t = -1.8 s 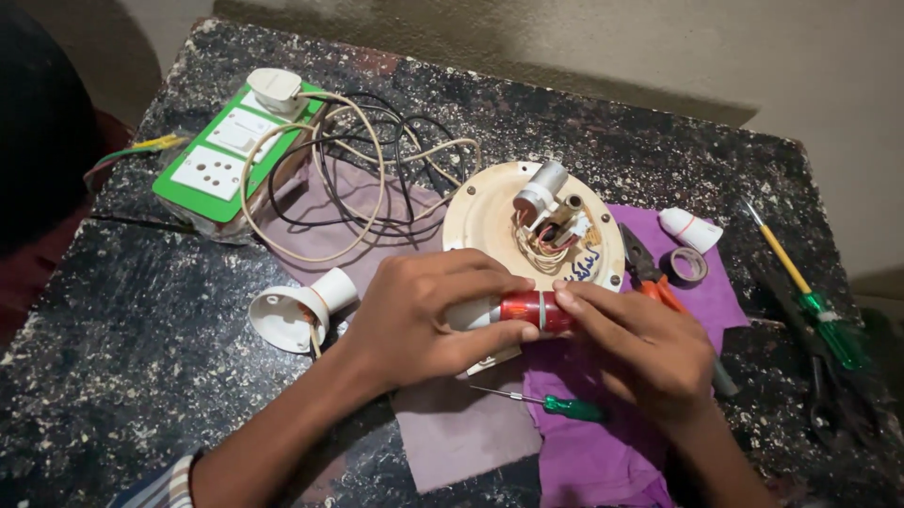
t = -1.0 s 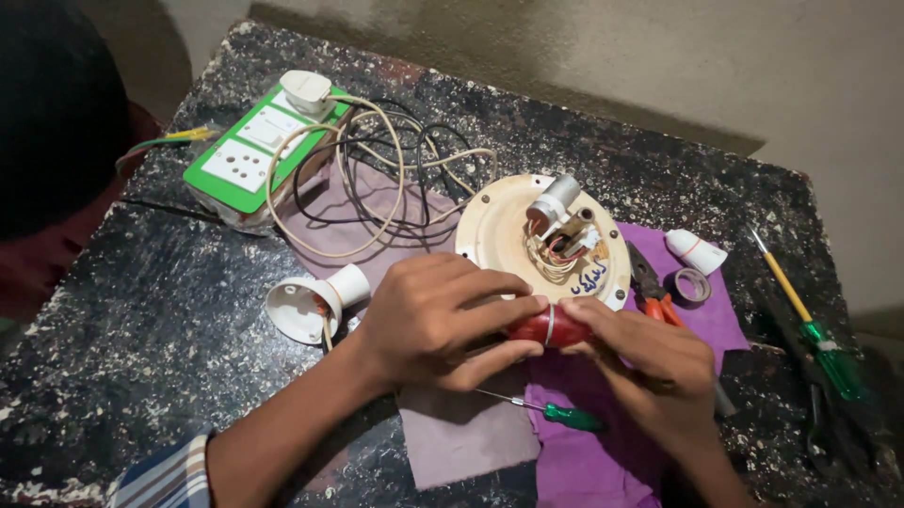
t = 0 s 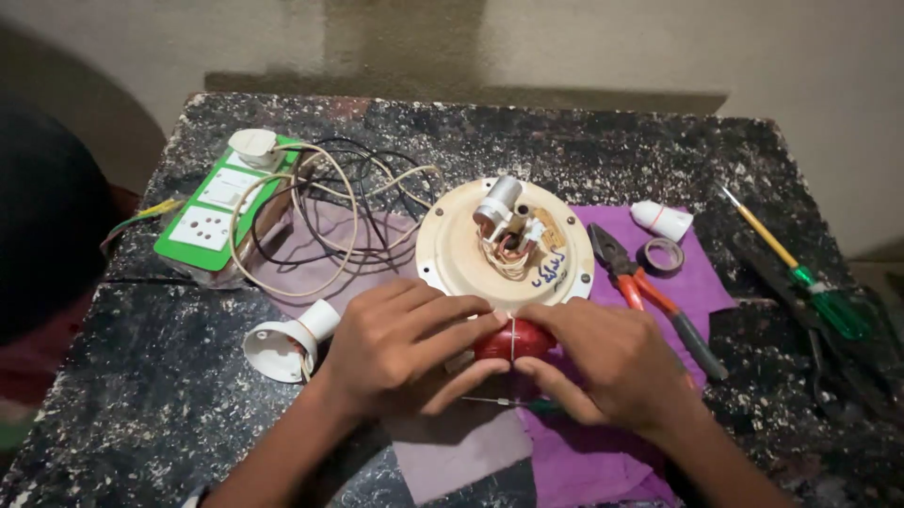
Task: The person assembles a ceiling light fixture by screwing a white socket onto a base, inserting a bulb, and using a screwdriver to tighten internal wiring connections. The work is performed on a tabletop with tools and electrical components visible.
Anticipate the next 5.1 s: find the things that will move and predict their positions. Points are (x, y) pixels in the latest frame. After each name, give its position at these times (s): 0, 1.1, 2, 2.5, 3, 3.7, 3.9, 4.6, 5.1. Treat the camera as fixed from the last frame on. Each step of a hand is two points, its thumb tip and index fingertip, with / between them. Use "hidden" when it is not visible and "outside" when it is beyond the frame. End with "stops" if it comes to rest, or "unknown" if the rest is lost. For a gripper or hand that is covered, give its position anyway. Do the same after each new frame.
red bulb holder: (511, 341) (524, 346) (515, 354) (524, 365) (517, 351) (513, 353) (515, 359) (517, 356) (522, 356)
left hand: (490, 366)/(489, 317) (502, 369)/(499, 326) (494, 387)/(490, 334) (499, 389)/(502, 341) (498, 377)/(494, 332) (490, 378)/(484, 335) (493, 387)/(490, 341) stops
right hand: (527, 367)/(531, 314) (528, 363)/(535, 330) (514, 384)/(527, 334) (522, 397)/(551, 371) (542, 335)/(512, 355) (532, 382)/(535, 342) (532, 363)/(537, 357) (531, 380)/(534, 343) (535, 377)/(534, 351)

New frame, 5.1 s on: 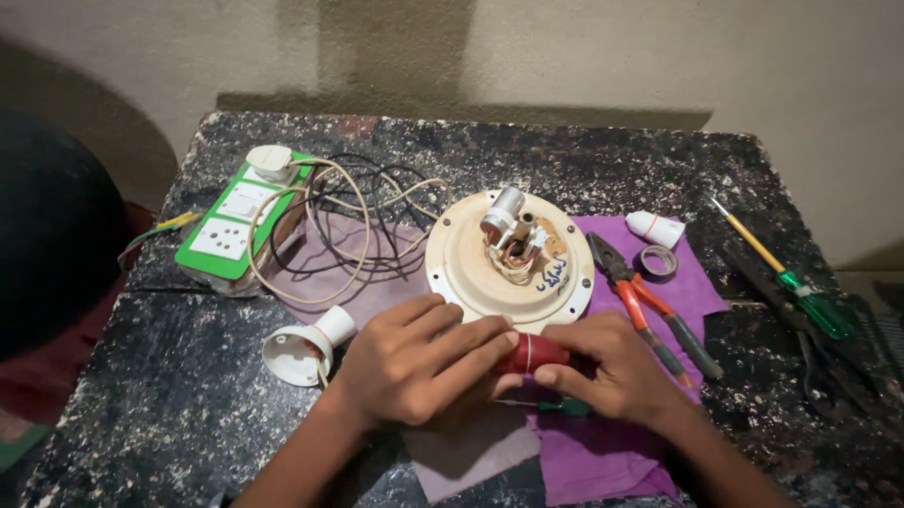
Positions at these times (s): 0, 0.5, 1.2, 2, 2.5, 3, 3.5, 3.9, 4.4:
red bulb holder: (530, 353) (528, 335) (338, 184) (451, 272) (475, 282) stops
white LED bulb: hidden hidden (365, 273) (535, 315) (569, 321) (563, 323) (561, 335) stops
left hand: (504, 375)/(505, 334) (505, 355)/(500, 316) (318, 215)/(366, 199) (418, 252)/(465, 216) (463, 296)/(497, 254) (462, 288)/(495, 256) stops
right hand: (542, 374)/(540, 351) (585, 311)/(540, 326) (533, 370)/(544, 362) (534, 364)/(560, 283) (569, 363)/(567, 283) (551, 370)/(573, 294) (538, 381)/(557, 314) (536, 373)/(561, 306) (526, 372)/(554, 314)

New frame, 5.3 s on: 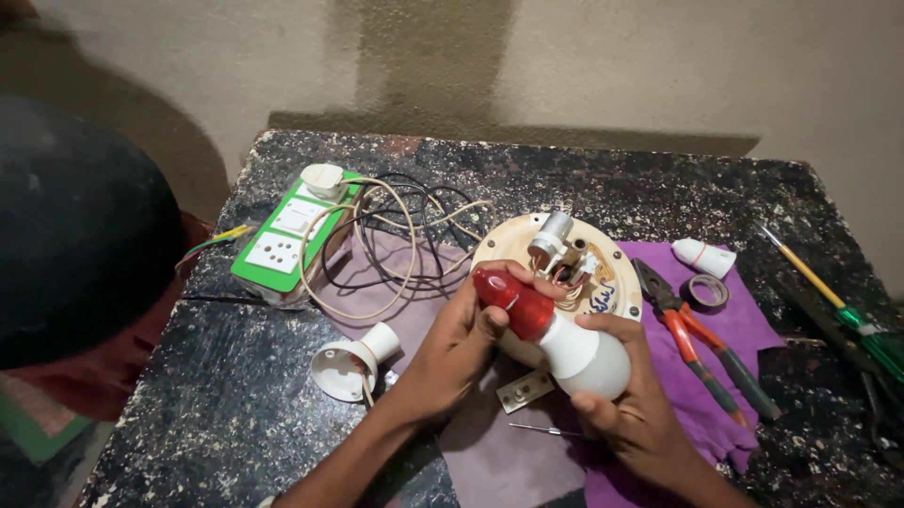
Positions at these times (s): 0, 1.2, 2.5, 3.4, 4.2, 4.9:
red bulb holder: (513, 301) (509, 299) (512, 306) (578, 421) (571, 432) (561, 423)
white LED bulb: (586, 357) (585, 359) (592, 365) (718, 272) (666, 303) (677, 303)
white angled bulb socket: (353, 363) (353, 363) (353, 363) (353, 363) (353, 363) (390, 336)
left hand: (496, 310)/(530, 284) (500, 309)/(526, 280) (508, 317)/(526, 287) (579, 461)/(585, 397) (573, 483)/(562, 413) (426, 360)/(412, 324)
right hand: (578, 396)/(587, 327) (564, 399)/(583, 327) (563, 401)/(592, 327) (672, 292)/(716, 254) (663, 283)/(672, 255) (660, 311)/(674, 259)

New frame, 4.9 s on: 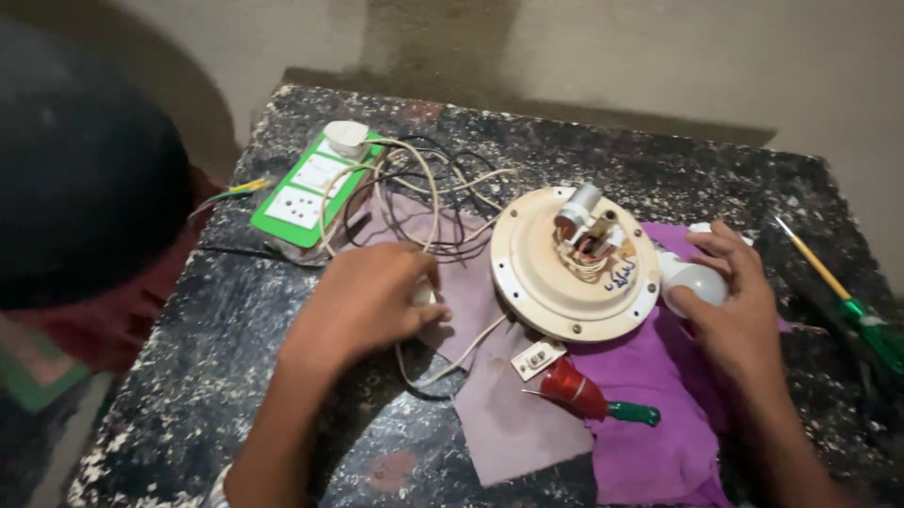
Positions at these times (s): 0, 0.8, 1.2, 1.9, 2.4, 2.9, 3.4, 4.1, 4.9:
white LED bulb: (692, 284) (677, 319) (585, 338) (584, 397) (568, 379) (570, 387) (557, 387) (552, 378) (540, 385)
white angled bulb socket: (412, 295) (514, 304) (490, 312) (491, 317) (492, 326) (490, 326) stops
left hand: (448, 319)/(435, 285) (512, 333)/(533, 278) (512, 309)/(511, 287) (516, 322)/(513, 301) (515, 339)/(505, 309) (510, 339)/(500, 305) (506, 342)/(488, 311) (500, 332)/(489, 299) (516, 323)/(493, 307)
right hand: (674, 291)/(693, 240) (621, 376)/(665, 341) (533, 339)/(569, 389) (538, 409)/(650, 389) (538, 395)/(615, 378) (580, 411)/(595, 398) (577, 412)/(578, 405) (558, 405)/(590, 390) (501, 372)/(536, 406)

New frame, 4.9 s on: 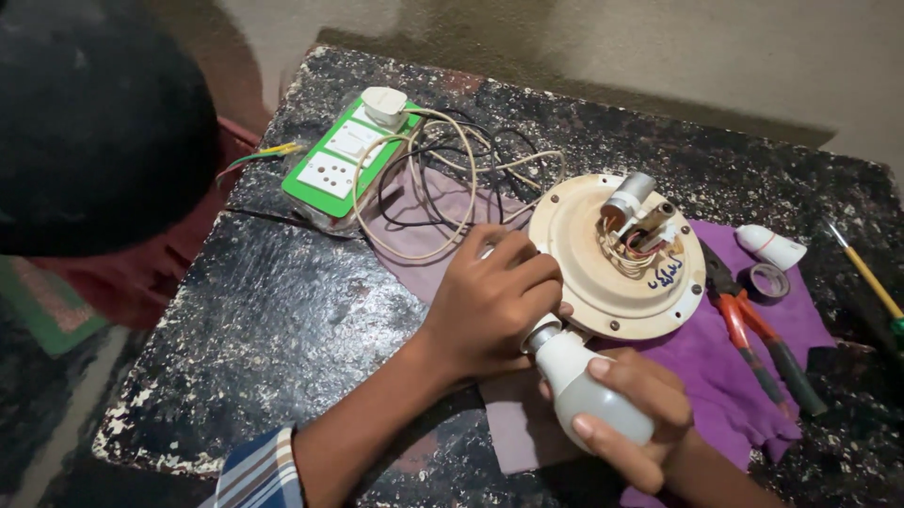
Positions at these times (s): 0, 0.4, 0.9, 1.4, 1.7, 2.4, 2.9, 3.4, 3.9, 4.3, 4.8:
white LED bulb: (590, 391) (610, 395) (605, 376) (601, 360) (603, 359) (645, 405) (595, 405) stops
white angled bulb socket: (535, 329) (542, 327) (546, 316) (543, 310) (542, 301) (534, 307) (547, 320) (554, 330) (557, 321) (550, 314) (555, 329)
left hand: (567, 322)/(544, 303) (578, 295)/(547, 294) (567, 301)/(557, 284) (561, 314)/(560, 286) (568, 300)/(556, 277) (559, 297)/(551, 284) (578, 331)/(553, 300) (581, 343)/(567, 309) (585, 333)/(573, 302) (567, 315)/(571, 294) (570, 331)/(571, 306)
right hand: (543, 371)/(591, 415) (552, 392)/(616, 408) (568, 391)/(612, 380) (582, 403)/(590, 363) (584, 410)/(582, 377) (620, 399)/(618, 338) (563, 397)/(566, 321) (563, 392)/(576, 331) (559, 389)/(571, 325) (567, 396)/(574, 319) (561, 390)/(561, 333)

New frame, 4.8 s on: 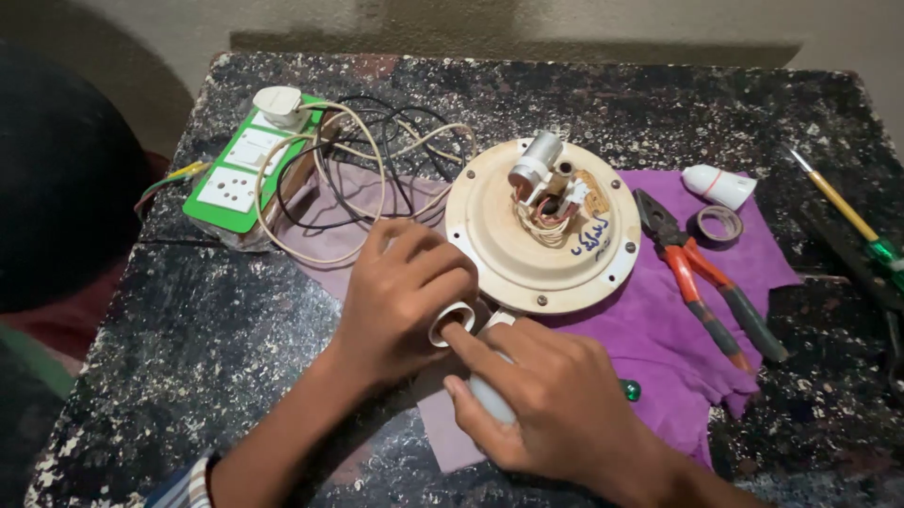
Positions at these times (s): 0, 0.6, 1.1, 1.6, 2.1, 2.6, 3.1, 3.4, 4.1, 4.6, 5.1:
white LED bulb: (493, 395) (492, 399) (484, 401) (489, 392) (488, 395) (499, 381) (511, 366) (507, 373) stops
white angled bulb socket: (448, 320) (450, 315) (454, 317) (448, 317) (447, 317) (437, 315) (432, 312) (430, 316) (430, 311) (437, 303) (422, 297)
left hand: (469, 319)/(458, 294) (467, 313)/(456, 286) (469, 313)/(454, 286) (476, 324)/(461, 296) (479, 322)/(460, 298) (478, 319)/(459, 295) (446, 330)/(458, 292) (439, 325)/(446, 302) (434, 319)/(444, 295) (440, 308)/(447, 289) (424, 295)/(441, 277)
right hand: (454, 385)/(446, 325) (463, 385)/(458, 317) (460, 385)/(461, 320) (463, 383)/(458, 320) (461, 377)/(449, 318) (471, 362)/(475, 303) (492, 336)/(488, 289) (486, 347)/(484, 301) (481, 349)/(487, 274) (480, 349)/(479, 279) (482, 352)/(477, 288)

